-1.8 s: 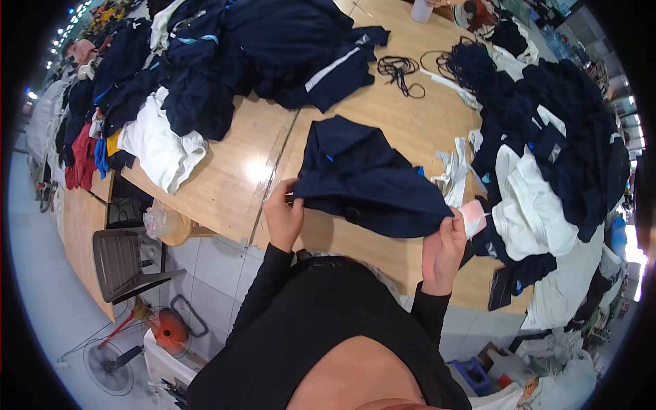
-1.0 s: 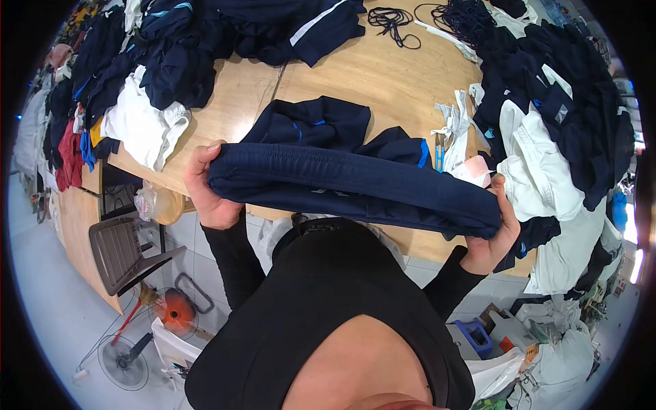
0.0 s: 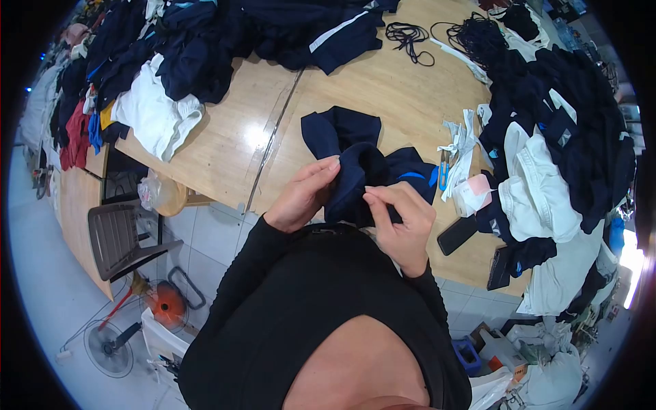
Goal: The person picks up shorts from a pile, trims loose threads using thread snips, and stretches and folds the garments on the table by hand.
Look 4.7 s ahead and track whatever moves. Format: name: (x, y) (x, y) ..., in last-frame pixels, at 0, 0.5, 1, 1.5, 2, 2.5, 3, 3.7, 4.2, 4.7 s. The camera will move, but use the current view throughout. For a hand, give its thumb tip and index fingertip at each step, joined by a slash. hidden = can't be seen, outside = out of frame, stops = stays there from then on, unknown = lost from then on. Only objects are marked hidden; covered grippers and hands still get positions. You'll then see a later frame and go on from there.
navy shorts with blue stripe: (364, 169) (370, 163) (365, 170) (367, 171) (373, 169) (362, 158) (359, 158) (361, 160) (367, 151) (369, 158)
blue thread snips: (444, 171) (444, 171) (444, 171) (446, 172) (453, 209) (388, 197) (402, 191) (401, 188) (385, 198) (430, 178)
left hand: (334, 159)/(356, 159) (357, 175)/(363, 177) (321, 147)/(316, 138) (349, 164)/(355, 137) (358, 179)/(374, 145) (362, 179)/(370, 151) (354, 173)/(367, 162) (359, 162)/(366, 159) (369, 162)/(366, 149) (364, 160)/(358, 156)
right hand: (369, 195)/(372, 187) (382, 191)/(379, 197) (433, 174)/(433, 184) (443, 179)/(446, 177) (425, 195)/(440, 187) (378, 177)/(382, 172) (383, 172)/(383, 177) (384, 171)/(387, 174) (371, 178)/(374, 176) (439, 176)/(420, 178)

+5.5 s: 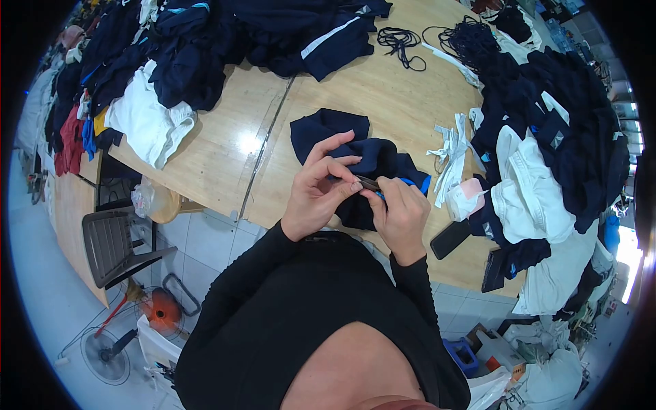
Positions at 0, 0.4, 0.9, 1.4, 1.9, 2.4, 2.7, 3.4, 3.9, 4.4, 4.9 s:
navy shorts with blue stripe: (361, 164) (361, 165) (365, 166) (366, 165) (359, 171) (357, 163) (370, 161) (372, 149) (374, 146) (396, 158) (404, 159)
blue thread snips: (373, 187) (375, 185) (380, 187) (382, 189) (414, 180) (389, 222) (392, 219) (408, 212) (411, 217) (495, 206) (573, 304)
left hand: (360, 185)/(355, 180) (360, 189)/(357, 184) (366, 196)/(361, 189) (367, 197)/(362, 190) (344, 186)/(343, 183) (364, 173)/(369, 181) (365, 180)/(353, 151) (364, 196)/(343, 145) (365, 188)/(335, 135) (357, 186)/(358, 167) (354, 154)/(347, 153)
right hand: (364, 190)/(380, 183) (370, 189)/(385, 183) (372, 192)/(388, 186) (372, 192)/(385, 188) (385, 181)/(388, 173) (383, 206)/(382, 184) (373, 208)/(374, 197) (378, 188)/(389, 178) (380, 192)/(389, 180) (489, 185)/(482, 183) (585, 291)/(586, 281)

